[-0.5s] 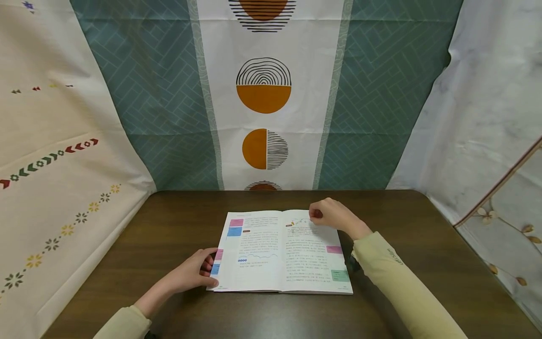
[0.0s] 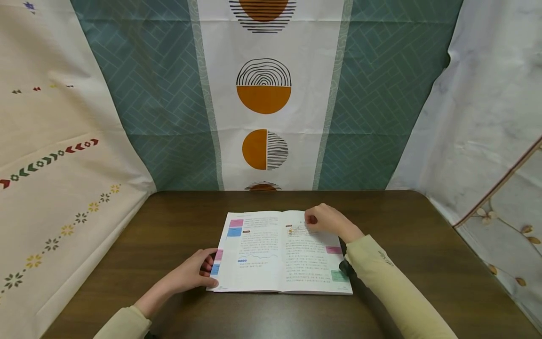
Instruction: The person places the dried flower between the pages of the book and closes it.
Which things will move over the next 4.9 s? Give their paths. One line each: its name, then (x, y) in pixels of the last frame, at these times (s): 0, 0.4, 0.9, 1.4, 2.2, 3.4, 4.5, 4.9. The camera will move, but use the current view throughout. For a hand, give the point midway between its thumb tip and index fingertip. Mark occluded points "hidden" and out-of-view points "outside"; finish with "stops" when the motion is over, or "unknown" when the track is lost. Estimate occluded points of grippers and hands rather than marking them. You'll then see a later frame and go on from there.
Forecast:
right hand: (305, 228) (304, 230) (304, 231) (310, 232) (333, 244) (342, 269) stops

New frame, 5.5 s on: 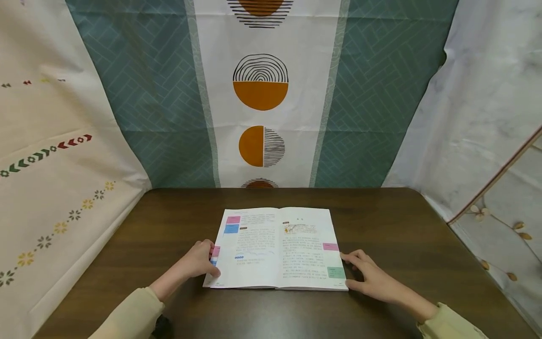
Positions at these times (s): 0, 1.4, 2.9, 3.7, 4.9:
illustrated paperback book: (278, 249) (278, 248) (284, 247) (289, 247) (302, 248)
left hand: (215, 265) (214, 253) (241, 210) (251, 202) (287, 194)

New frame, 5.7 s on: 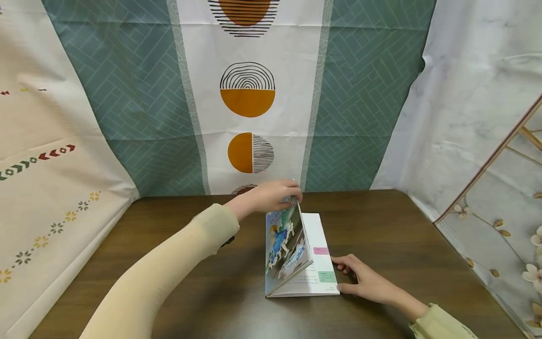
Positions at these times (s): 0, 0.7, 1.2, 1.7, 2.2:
left hand: (294, 205) (310, 217) (316, 224) (320, 230) (321, 235)

